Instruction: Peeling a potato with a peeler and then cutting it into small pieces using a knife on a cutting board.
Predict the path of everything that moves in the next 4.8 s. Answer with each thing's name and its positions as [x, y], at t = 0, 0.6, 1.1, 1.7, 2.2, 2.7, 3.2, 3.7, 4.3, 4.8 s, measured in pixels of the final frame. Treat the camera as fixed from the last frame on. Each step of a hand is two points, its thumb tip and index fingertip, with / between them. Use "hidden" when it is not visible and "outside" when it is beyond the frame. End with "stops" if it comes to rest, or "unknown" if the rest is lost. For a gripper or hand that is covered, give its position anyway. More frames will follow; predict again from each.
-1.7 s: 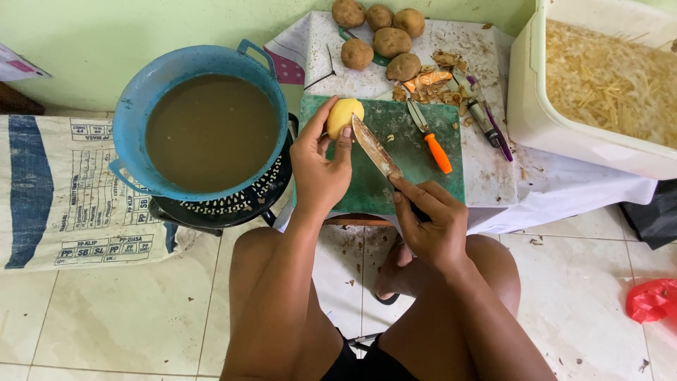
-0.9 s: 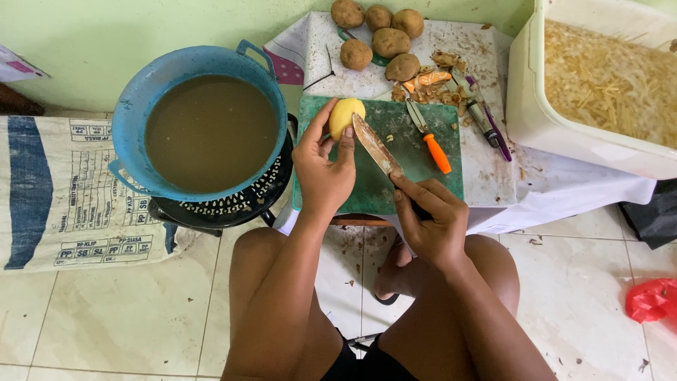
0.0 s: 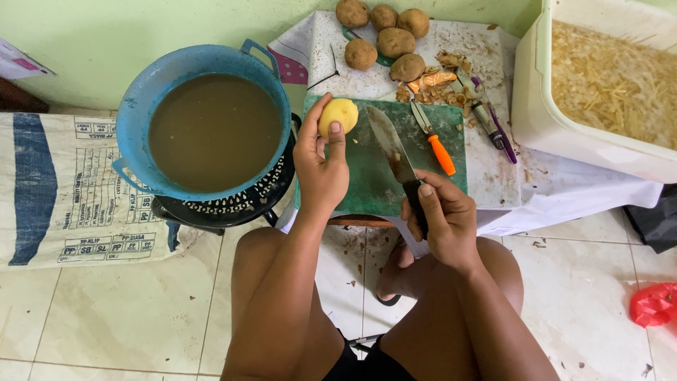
black-handled kitchen knife: [401, 166] [393, 170] [389, 174] [391, 174] [401, 173] [387, 174] [406, 163] [404, 163] [388, 176] [387, 176]
left hand: [334, 124]/[329, 96] [330, 127]/[344, 100] [329, 126]/[341, 99] [334, 126]/[343, 100] [332, 126]/[342, 98] [331, 126]/[331, 98] [342, 124]/[325, 95] [358, 131]/[343, 103] [355, 136]/[343, 105] [345, 133]/[336, 103]
right hand: [426, 189]/[410, 169] [418, 190]/[404, 173] [416, 193]/[400, 177] [419, 192]/[404, 177] [425, 184]/[406, 170] [413, 191]/[397, 175] [423, 181]/[410, 164] [418, 184]/[410, 165] [406, 197]/[399, 185] [407, 194]/[398, 184]

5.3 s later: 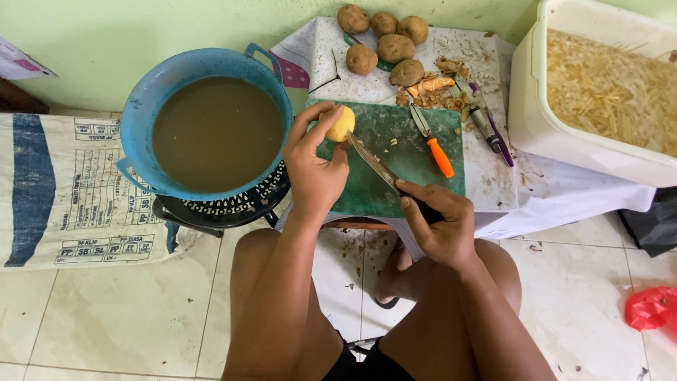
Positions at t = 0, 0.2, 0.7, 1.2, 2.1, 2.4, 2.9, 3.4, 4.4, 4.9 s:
peeled yellow potato: [340, 123] [342, 124] [350, 125] [336, 146] [398, 110] [439, 76] [431, 45] [346, 113] [366, 122] [332, 96]
black-handled kitchen knife: [388, 177] [389, 177] [395, 172] [436, 168] [454, 137] [481, 132] [508, 128] [433, 154] [416, 168] [415, 171]
left hand: [343, 135]/[339, 106] [345, 136]/[343, 108] [358, 135]/[350, 105] [336, 127]/[343, 128] [454, 123]/[396, 74] [491, 98]/[441, 37] [473, 47]/[436, 27] [352, 86]/[353, 86] [379, 130]/[334, 86] [346, 101]/[322, 83]
right hand: [406, 197]/[397, 185] [404, 196]/[396, 185] [411, 193]/[404, 180] [433, 184]/[439, 162] [454, 171]/[479, 138] [475, 164]/[505, 130] [497, 155]/[524, 137] [449, 181]/[443, 162] [437, 196]/[433, 177] [437, 191]/[435, 174]

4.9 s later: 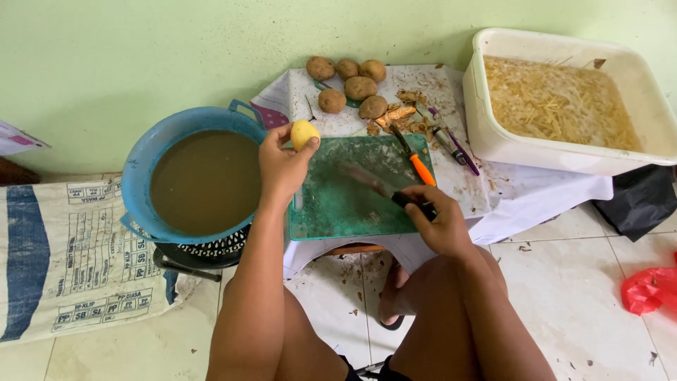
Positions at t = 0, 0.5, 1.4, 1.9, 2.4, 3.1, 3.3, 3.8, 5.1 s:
peeled yellow potato: [305, 135] [299, 133] [316, 150] [363, 168] [390, 196] [374, 166] [373, 166] [339, 167] [368, 191]
black-handled kitchen knife: [387, 190] [412, 158] [418, 160] [422, 166] [438, 125] [491, 82] [473, 89] [416, 190] [435, 150]
orange-handled peeler: [415, 159] [420, 156] [443, 152] stops
left hand: [317, 138]/[295, 126] [311, 137]/[289, 123] [326, 158]/[296, 125] [365, 184]/[364, 129] [384, 210]/[396, 154] [369, 177]/[376, 127] [372, 175]/[371, 132] [349, 174]/[331, 143] [378, 196]/[367, 177]
right hand: [409, 206]/[404, 191] [426, 181]/[429, 168] [424, 177]/[429, 164] [429, 187]/[433, 170] [395, 154]/[419, 163] [459, 111]/[470, 87] [455, 106]/[450, 108] [424, 203]/[426, 189] [443, 165]/[449, 151]

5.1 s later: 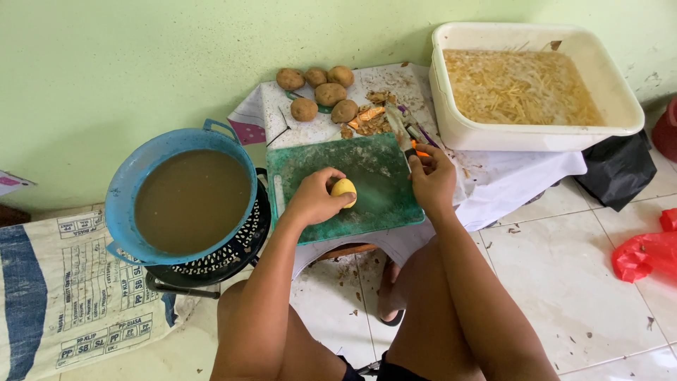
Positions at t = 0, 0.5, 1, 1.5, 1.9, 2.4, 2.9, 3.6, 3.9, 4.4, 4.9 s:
peeled yellow potato: [344, 193] [342, 192] [341, 193] [341, 192] [340, 193] [332, 181] stops
black-handled kitchen knife: [405, 146] [385, 142] [382, 142] [391, 165] [418, 189] [444, 179] [403, 188] [343, 198] [342, 200] [339, 197] [345, 201]
left hand: [353, 197]/[342, 179] [351, 197]/[343, 180] [350, 198]/[343, 180] [350, 197]/[343, 180] [349, 198]/[343, 181] [343, 186]/[332, 170] [329, 178]/[321, 172] [327, 183]/[324, 179] [327, 184]/[323, 181] [320, 184]/[321, 183] [328, 187]/[324, 181]
right hand: [414, 159]/[419, 146] [385, 159]/[391, 139] [383, 166]/[387, 145] [393, 192]/[395, 169] [425, 215]/[427, 191] [469, 203]/[451, 189] [407, 209]/[407, 193] [353, 234]/[348, 200] [352, 240]/[346, 201] [348, 233]/[341, 197] [351, 238]/[361, 235]

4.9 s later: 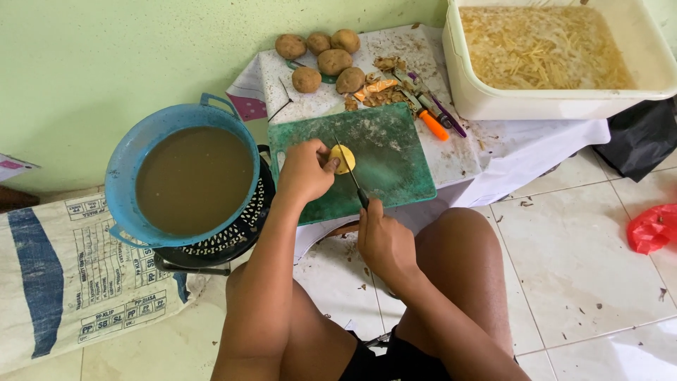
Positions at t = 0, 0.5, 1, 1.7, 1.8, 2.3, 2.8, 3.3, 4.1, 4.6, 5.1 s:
peeled yellow potato: [341, 160] [340, 159] [365, 173] [374, 176] [375, 176] [370, 176] [355, 169] [349, 165] [354, 173] stops
black-handled kitchen knife: [353, 177] [351, 172] [376, 187] [383, 184] [384, 189] [386, 192] [385, 189] [384, 186] [376, 189] [376, 186] [366, 181]
left hand: [335, 162]/[330, 156] [335, 157]/[333, 172] [364, 178]/[357, 174] [371, 179]/[364, 184] [374, 183]/[366, 184] [383, 183]/[362, 170] [362, 180]/[356, 166] [345, 177]/[354, 160] [350, 181]/[351, 155] [344, 175]/[343, 178] [341, 173]/[346, 172]
right hand: [360, 215]/[371, 212] [358, 204]/[371, 206] [385, 221]/[391, 228] [390, 213]/[402, 219] [392, 215]/[402, 223] [390, 215]/[400, 223] [389, 213]/[399, 221] [389, 212]/[397, 220] [383, 216]/[390, 224] [382, 214]/[391, 222] [373, 210]/[383, 217]

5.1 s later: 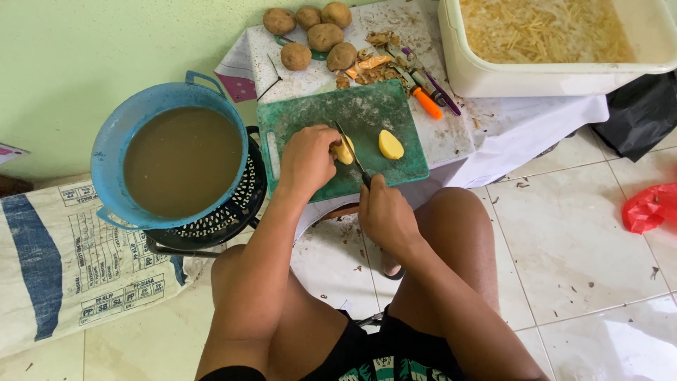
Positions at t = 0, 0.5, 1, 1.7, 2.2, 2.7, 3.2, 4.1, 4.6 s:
black-handled kitchen knife: [357, 161] [352, 159] [356, 166] [353, 160] [363, 170] [359, 165] [358, 166] [363, 178] [379, 201]
left hand: [331, 153]/[336, 152] [329, 154]/[335, 152] [328, 155]/[336, 153] [332, 157]/[337, 153] [332, 153]/[336, 153] [344, 155]/[347, 150] stops
right hand: [363, 190]/[374, 197] [357, 186]/[368, 195] [366, 196]/[374, 204] [358, 183]/[368, 190] [367, 196]/[377, 203] [363, 188]/[372, 197] [362, 191]/[372, 200] [369, 205]/[379, 214] [388, 229]/[392, 241]

